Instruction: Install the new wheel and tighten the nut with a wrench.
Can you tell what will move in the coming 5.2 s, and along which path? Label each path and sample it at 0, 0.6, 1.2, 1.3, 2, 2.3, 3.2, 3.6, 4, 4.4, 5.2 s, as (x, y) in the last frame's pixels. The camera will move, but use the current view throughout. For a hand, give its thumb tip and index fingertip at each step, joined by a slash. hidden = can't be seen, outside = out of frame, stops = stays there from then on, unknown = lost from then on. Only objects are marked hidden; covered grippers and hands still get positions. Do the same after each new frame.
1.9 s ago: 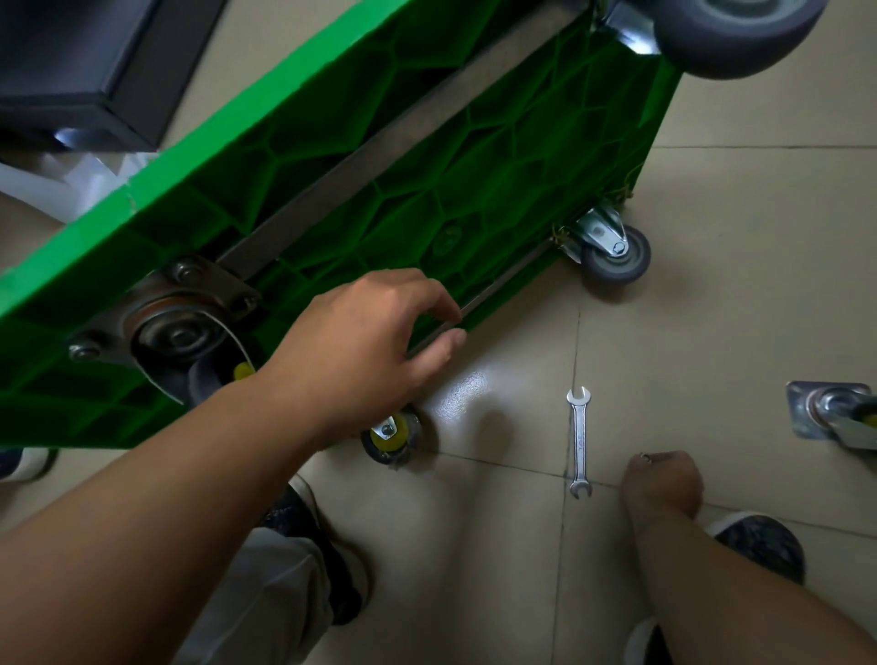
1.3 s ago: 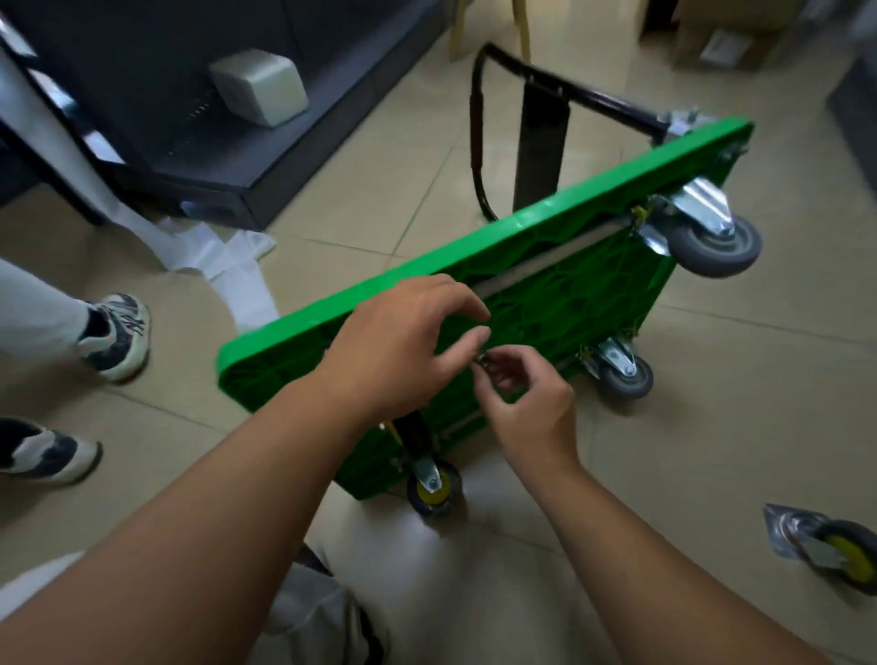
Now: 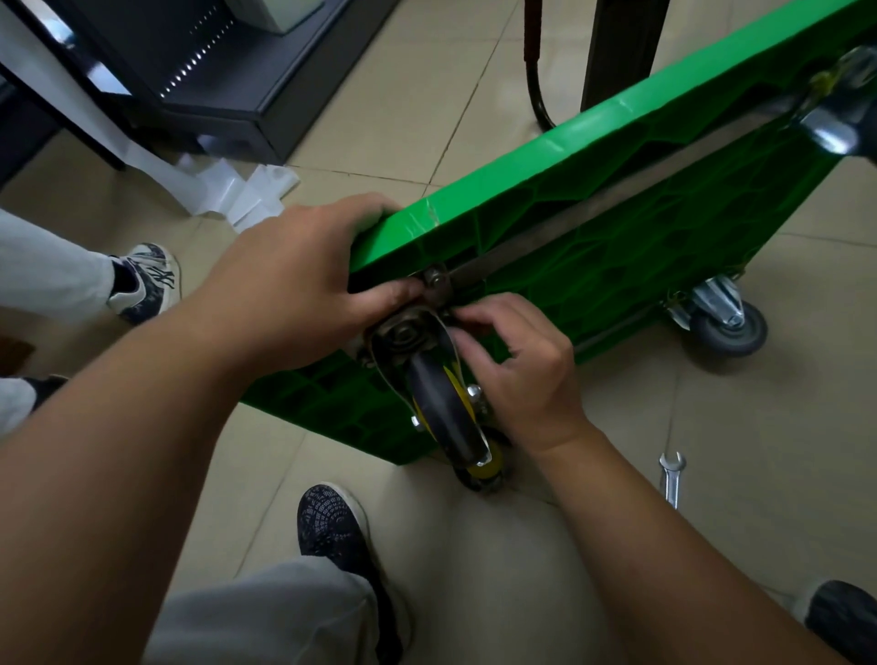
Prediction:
right hand: (458, 323)/(465, 314) (441, 321)/(458, 329) (444, 314)/(449, 328) (443, 315)/(453, 325) (470, 315)/(442, 341) (463, 331)/(435, 339) (464, 332)/(457, 329) (450, 326)/(452, 330) (447, 320)/(456, 320) (446, 314)/(460, 320) (453, 311)/(451, 341)

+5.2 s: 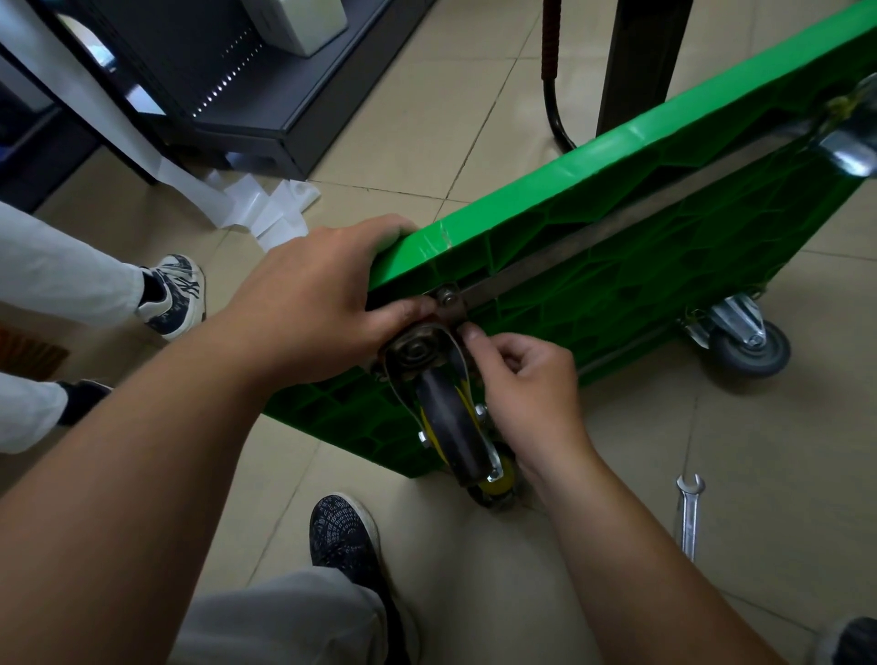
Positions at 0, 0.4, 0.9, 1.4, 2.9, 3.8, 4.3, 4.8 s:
silver open-ended wrench: (689, 525) (689, 525) (689, 525) (689, 525) (570, 343) (522, 319) (481, 372) (538, 346)
right hand: (466, 329)/(463, 359) (463, 326)/(468, 343) (463, 331)/(462, 347) (607, 409)/(620, 412) (578, 338)/(603, 334) (544, 315)/(551, 311) (475, 380)/(470, 400) (546, 350)/(580, 360)

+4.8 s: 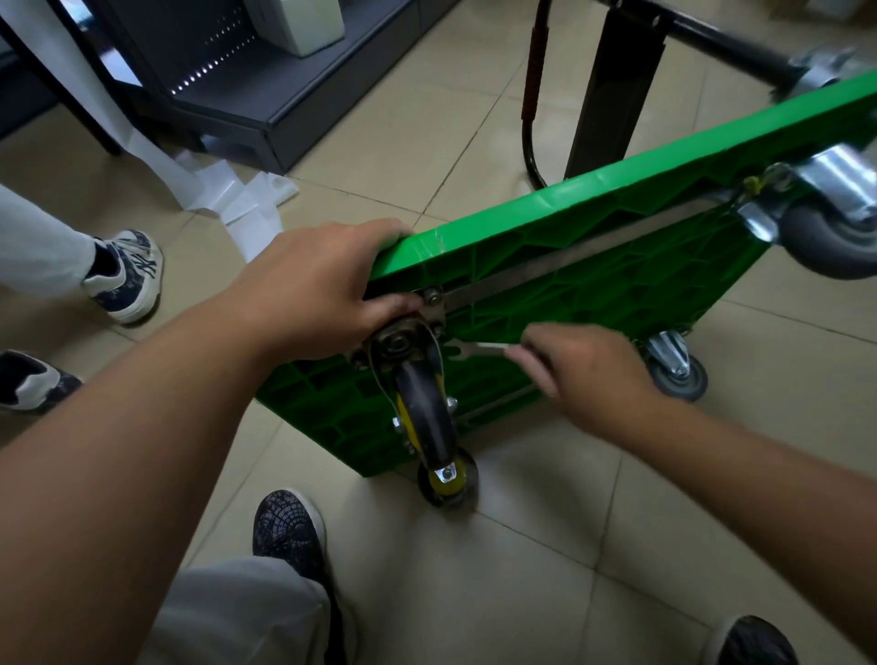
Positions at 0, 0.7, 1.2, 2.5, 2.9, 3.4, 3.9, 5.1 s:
silver open-ended wrench: (504, 351) (492, 311) (495, 336) (493, 313) (482, 344) (495, 383) (483, 301) (523, 349)
right hand: (510, 355)/(539, 367) (507, 290)/(518, 296) (499, 330)/(527, 346) (479, 305)/(503, 297) (489, 335)/(513, 357) (491, 380)/(514, 406) (473, 296)/(516, 287) (517, 346)/(554, 367)

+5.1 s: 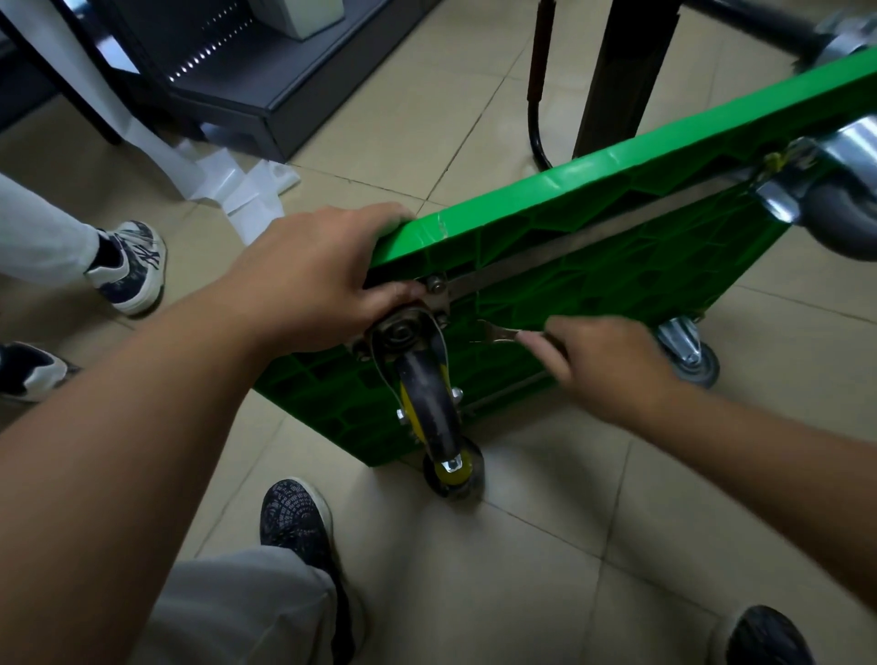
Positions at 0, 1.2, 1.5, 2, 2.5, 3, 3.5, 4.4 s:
silver open-ended wrench: (529, 337) (474, 347) (471, 383) (501, 287) (500, 306) (454, 360) (503, 297) (477, 354)
right hand: (523, 334)/(561, 355) (473, 342)/(492, 381) (461, 367)/(475, 417) (495, 282)/(550, 271) (491, 304)/(539, 306) (449, 353)/(452, 403) (498, 294)/(551, 288) (477, 351)/(498, 395)

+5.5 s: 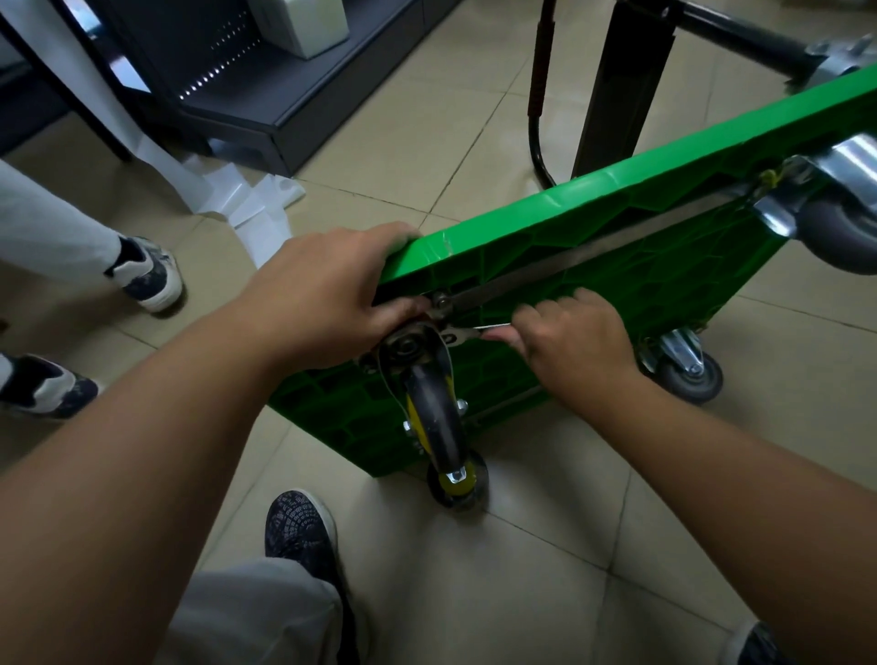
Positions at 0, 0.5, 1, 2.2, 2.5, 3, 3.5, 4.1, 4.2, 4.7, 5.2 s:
silver open-ended wrench: (497, 328) (515, 360) (504, 316) (530, 369) (510, 317) (503, 317) (523, 390) (499, 324) (498, 327) (487, 343) (540, 352)
right hand: (494, 321)/(540, 335) (505, 363)/(525, 380) (517, 304)/(517, 284) (531, 360)/(553, 382) (518, 301)/(555, 308) (509, 305)/(539, 312) (528, 389)/(544, 419) (498, 318)/(542, 323) (496, 322)/(539, 329) (491, 335)/(515, 358) (531, 346)/(583, 364)

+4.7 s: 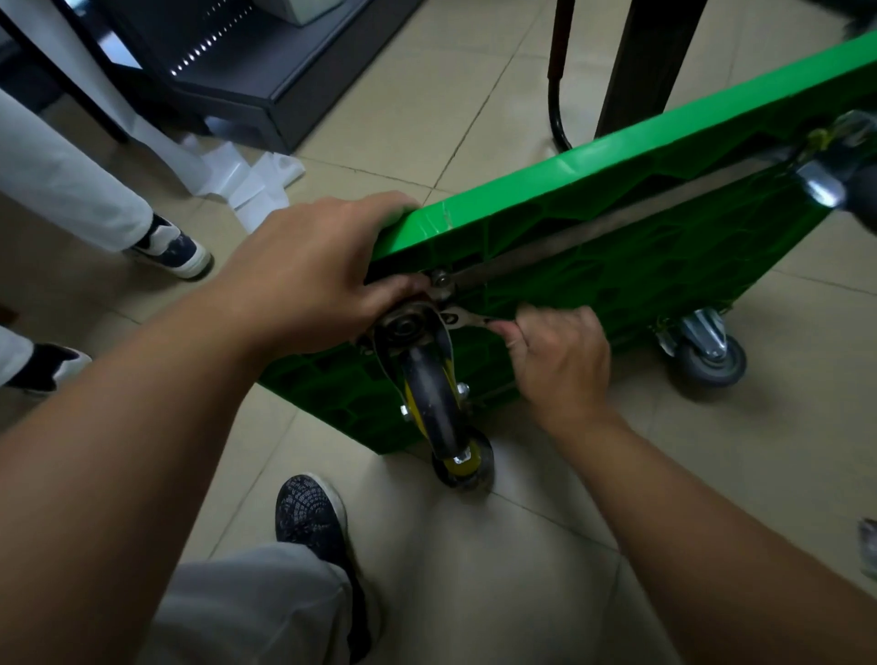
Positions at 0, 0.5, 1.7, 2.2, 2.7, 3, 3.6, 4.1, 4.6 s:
silver open-ended wrench: (495, 324) (551, 333) (463, 232) (463, 232) (483, 232) (476, 236) (603, 133) (523, 293) (501, 298)
left hand: (421, 274)/(427, 215) (420, 268)/(427, 208) (423, 261)/(420, 194) (420, 255)/(416, 190) (423, 258)/(416, 198) (422, 257)/(411, 196) (429, 274)/(415, 204) (421, 263)/(407, 207) (423, 267)/(410, 208)
right hand: (499, 316)/(525, 339) (542, 327)/(598, 345) (447, 214)/(520, 175) (439, 220)/(508, 185) (459, 232)/(533, 191) (455, 221)/(531, 192) (564, 132)/(652, 136) (524, 273)/(570, 279) (502, 283)/(550, 288)

